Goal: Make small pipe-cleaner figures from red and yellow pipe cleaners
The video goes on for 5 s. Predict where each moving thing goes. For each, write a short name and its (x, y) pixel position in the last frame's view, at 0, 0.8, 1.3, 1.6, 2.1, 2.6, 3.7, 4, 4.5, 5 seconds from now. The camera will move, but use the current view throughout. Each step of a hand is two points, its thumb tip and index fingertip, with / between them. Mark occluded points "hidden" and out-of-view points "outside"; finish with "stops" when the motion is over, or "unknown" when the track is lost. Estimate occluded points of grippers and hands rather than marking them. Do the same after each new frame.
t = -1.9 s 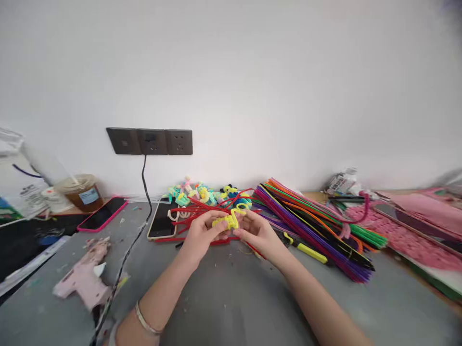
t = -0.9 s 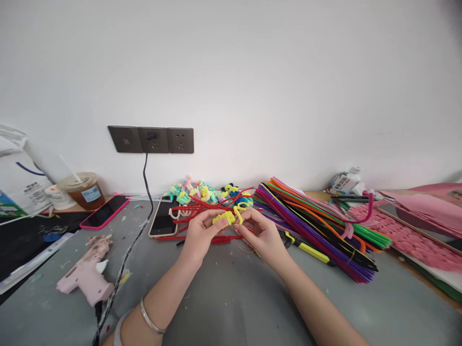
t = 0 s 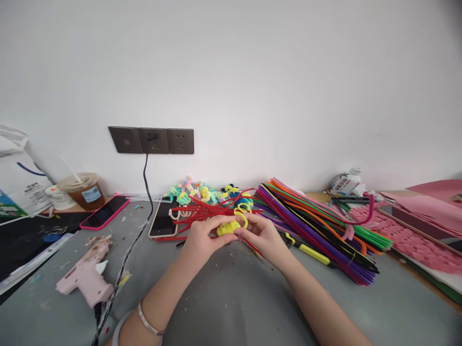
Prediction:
yellow coiled pipe-cleaner figure: (228, 228) (236, 243) (239, 254) (241, 248) (226, 223) (225, 222) (229, 230) (228, 224) stops
left hand: (236, 234)/(237, 221) (241, 238)/(246, 242) (246, 257)/(245, 252) (249, 256)/(239, 245) (233, 225)/(230, 219) (230, 227)/(228, 219) (232, 236)/(234, 228) (233, 230)/(230, 221) (232, 228)/(225, 224) (231, 229)/(230, 220)
right hand: (233, 232)/(235, 229) (245, 238)/(243, 233) (240, 241)/(245, 244) (240, 230)/(243, 233) (233, 228)/(238, 232) (236, 230)/(236, 234) (234, 231)/(234, 229) (236, 228)/(232, 224) (235, 228)/(234, 220) (237, 226)/(236, 218)

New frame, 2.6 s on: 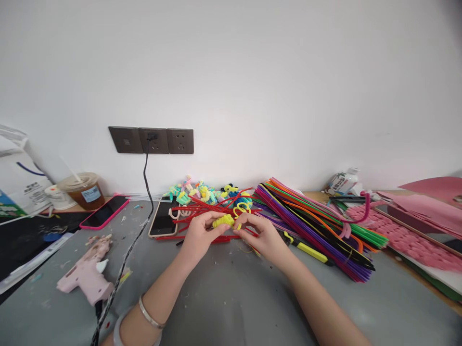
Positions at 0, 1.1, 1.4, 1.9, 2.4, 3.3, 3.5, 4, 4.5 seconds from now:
left hand: (230, 226)/(228, 218) (232, 234)/(233, 226) (232, 228)/(230, 220) (231, 227)/(224, 223) (231, 228)/(229, 219) stops
right hand: (235, 229)/(236, 233) (234, 229)/(233, 228) (235, 227)/(231, 222) (234, 227)/(233, 219) (236, 225)/(235, 217) (235, 223)/(236, 220) (236, 222)/(236, 222) (236, 223)/(239, 223) (235, 223)/(240, 222)

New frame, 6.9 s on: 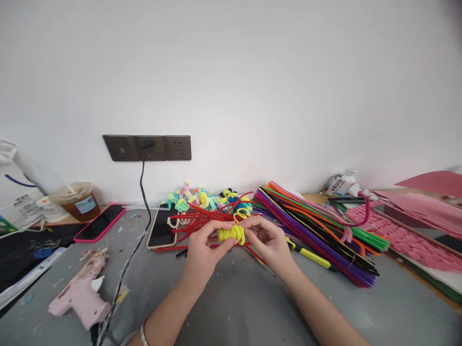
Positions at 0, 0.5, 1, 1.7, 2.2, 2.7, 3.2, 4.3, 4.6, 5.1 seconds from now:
yellow coiled pipe-cleaner figure: (232, 235) (230, 235) (230, 236) (232, 241) (237, 244) (232, 235) (228, 234) (231, 230) (232, 231) (228, 235)
left hand: (236, 239)/(232, 230) (237, 241)/(233, 231) (235, 240)/(239, 232) (240, 241)/(237, 235) (243, 245)/(239, 235) (236, 234)/(231, 230) (233, 231)/(232, 228) (234, 236)/(232, 220) (233, 238)/(233, 225) (230, 237)/(237, 225)
right hand: (245, 230)/(241, 229) (239, 236)/(238, 233) (237, 234)/(238, 229) (246, 231)/(249, 238) (242, 228)/(246, 232) (239, 232)/(238, 234) (236, 232)/(235, 234) (238, 233)/(238, 228) (239, 234)/(238, 231) (237, 234)/(235, 233)

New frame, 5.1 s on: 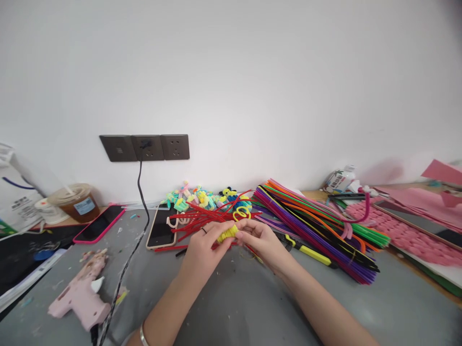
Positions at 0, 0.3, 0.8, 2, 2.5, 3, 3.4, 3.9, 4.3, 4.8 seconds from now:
yellow coiled pipe-cleaner figure: (227, 234) (225, 228) (231, 234) (226, 234) (224, 235) (225, 237) (226, 238) (227, 238) (228, 237) (212, 235)
pink hot glue gun: (78, 292) (78, 292) (78, 292) (78, 292) (78, 292) (78, 292) (78, 292) (78, 292) (74, 293) (235, 216)
left hand: (229, 236)/(236, 224) (227, 233)/(229, 220) (234, 239)/(236, 225) (231, 237)/(229, 227) (227, 236)/(230, 228) (226, 237)/(230, 230) (228, 238)/(232, 232) (228, 240)/(231, 232) stops
right hand: (236, 233)/(234, 232) (241, 233)/(236, 227) (239, 234)/(239, 229) (236, 233)/(234, 229) (235, 237)/(235, 233) (235, 240)/(236, 235) (235, 241)/(236, 237) outside/(100, 344) (90, 311)/(95, 270) (234, 252)/(225, 267)

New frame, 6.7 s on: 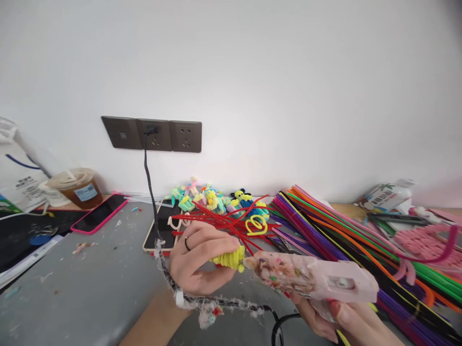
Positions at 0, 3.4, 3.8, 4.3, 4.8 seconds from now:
yellow coiled pipe-cleaner figure: (230, 258) (226, 243) (225, 245) (231, 252) (232, 256)
pink hot glue gun: (318, 281) hidden (36, 322) stops
left hand: (237, 261)/(244, 247) (233, 251)/(234, 239) (231, 249)/(233, 238) (234, 254)/(238, 245) (234, 254)/(242, 246)

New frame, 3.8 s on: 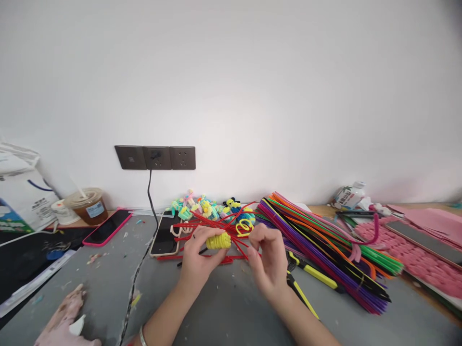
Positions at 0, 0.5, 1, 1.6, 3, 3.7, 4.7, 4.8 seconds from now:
left hand: (223, 244)/(224, 236) (225, 248)/(227, 239) (225, 247)/(229, 239) stops
right hand: (250, 246)/(251, 247) (230, 251)/(228, 239) (232, 250)/(228, 238) (234, 249)/(230, 239) (234, 248)/(232, 240) stops

